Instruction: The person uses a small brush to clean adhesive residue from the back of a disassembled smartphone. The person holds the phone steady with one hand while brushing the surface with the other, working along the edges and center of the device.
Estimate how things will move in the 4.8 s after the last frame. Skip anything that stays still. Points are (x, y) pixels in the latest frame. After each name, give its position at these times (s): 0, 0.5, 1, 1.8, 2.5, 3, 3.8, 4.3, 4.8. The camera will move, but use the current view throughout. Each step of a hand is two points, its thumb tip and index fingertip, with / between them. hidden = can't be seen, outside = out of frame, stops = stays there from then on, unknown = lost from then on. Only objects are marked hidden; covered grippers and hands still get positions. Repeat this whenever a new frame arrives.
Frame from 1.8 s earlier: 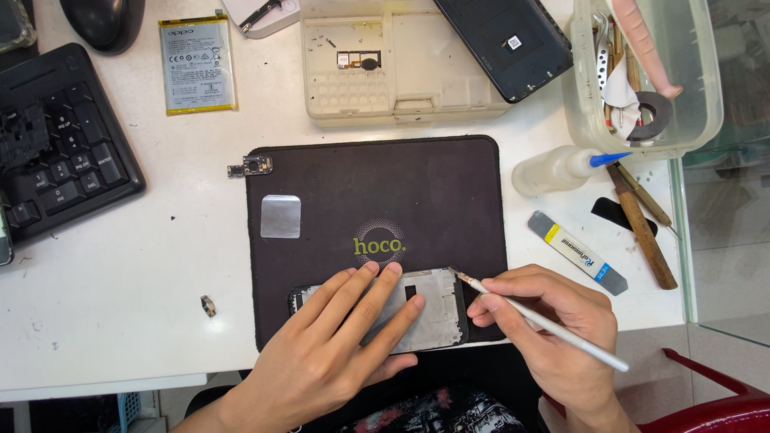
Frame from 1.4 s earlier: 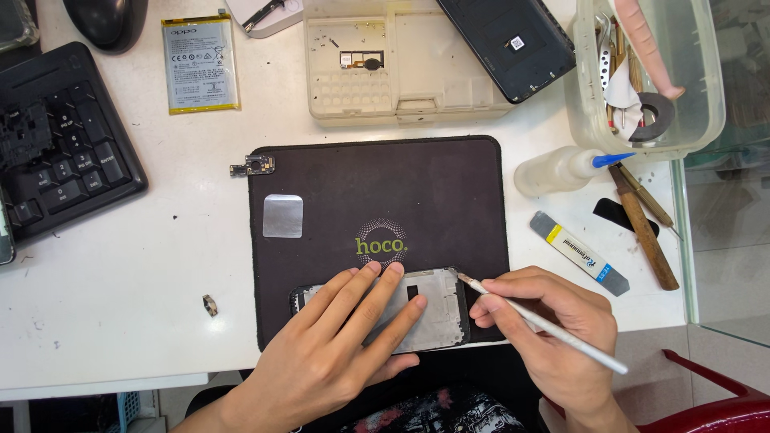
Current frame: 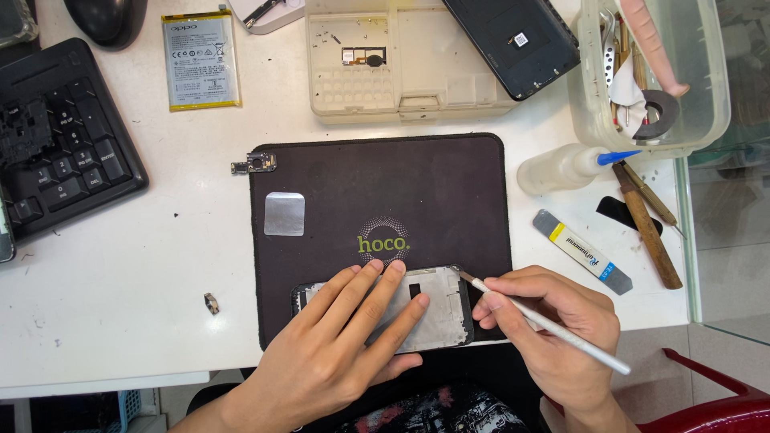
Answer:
silver-handled craft knife: (544, 321) (540, 323) (543, 317) (540, 311) (555, 309) (546, 345) (563, 309) (559, 307) (558, 304)
left hand: (418, 364)/(418, 297) (419, 366)/(418, 296) (419, 368)/(418, 298) (419, 366)/(418, 299) (419, 369)/(419, 299) (443, 357)/(428, 333) (417, 354)/(429, 310) (418, 342)/(430, 305) (418, 345)/(430, 307)
right hand: (493, 299)/(490, 281) (487, 305)/(485, 284) (490, 300)/(484, 279) (484, 297)/(480, 270) (503, 297)/(497, 279) (490, 350)/(491, 328) (508, 287)/(510, 276) (502, 286)/(503, 276) (502, 283)/(502, 274)

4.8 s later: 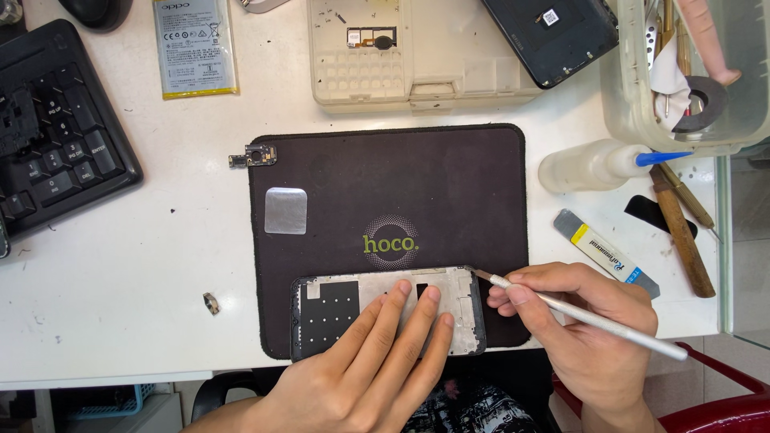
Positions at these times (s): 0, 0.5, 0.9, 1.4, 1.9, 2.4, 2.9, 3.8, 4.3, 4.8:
silver-handled craft knife: (579, 313) (565, 317) (562, 323) (552, 326) (563, 327) (538, 327) (532, 329) (538, 333) (517, 331) (527, 315)
right hand: (517, 287)/(517, 276) (505, 291)/(507, 278) (504, 293)/(505, 284) (494, 293)/(497, 285) (499, 287)/(503, 281) (485, 294)/(488, 285) (481, 296)/(487, 288) (473, 293)/(481, 282) (455, 298)/(463, 279) (470, 298)/(476, 272)

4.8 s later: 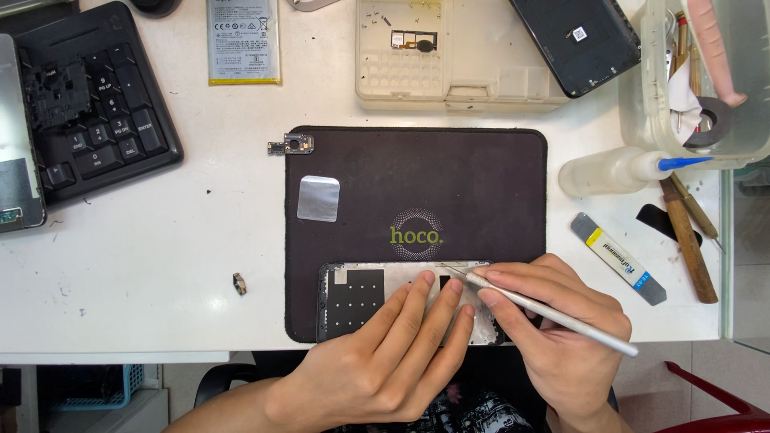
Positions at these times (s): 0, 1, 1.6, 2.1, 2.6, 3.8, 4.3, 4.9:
silver-handled craft knife: (540, 308) (526, 304) (539, 305) (535, 303) (520, 304) (545, 304) (551, 303) (529, 303)

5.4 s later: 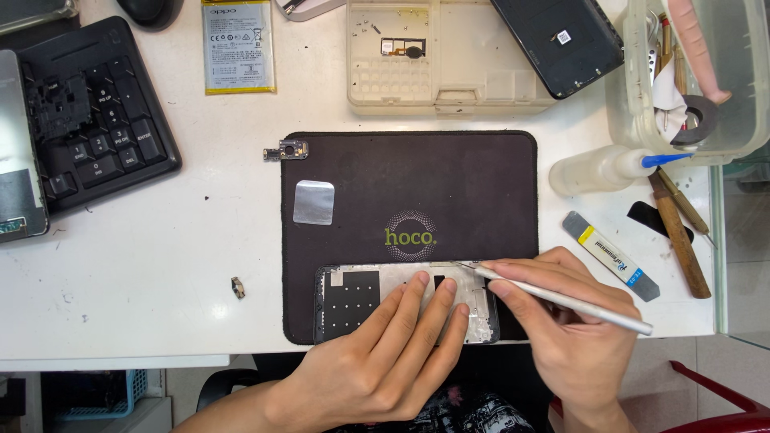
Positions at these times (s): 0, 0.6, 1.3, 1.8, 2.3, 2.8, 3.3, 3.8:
silver-handled craft knife: (555, 297) (563, 299) (573, 303) (578, 301) (561, 298) (584, 296) (565, 296) (581, 294)
right hand: (495, 285)/(499, 258) (500, 282)/(504, 256) (508, 281)/(513, 256) (513, 281)/(519, 259) (508, 282)/(513, 261) (520, 277)/(524, 258) (510, 282)/(515, 258) (517, 277)/(523, 254)

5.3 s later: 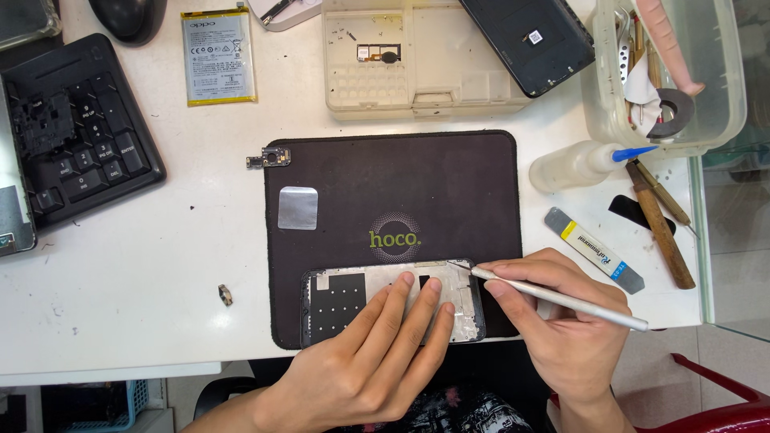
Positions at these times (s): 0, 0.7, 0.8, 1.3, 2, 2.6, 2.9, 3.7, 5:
silver-handled craft knife: (550, 295) (503, 293) (523, 295) (515, 293) (503, 296) (505, 293) (509, 295) (517, 298) (507, 305)
right hand: (493, 282)/(502, 263) (455, 289)/(458, 265) (467, 282)/(470, 261) (465, 284)/(473, 262) (455, 285)/(460, 263) (458, 281)/(464, 259) (460, 281)/(466, 258) (463, 283)/(470, 266) (452, 283)/(458, 265)

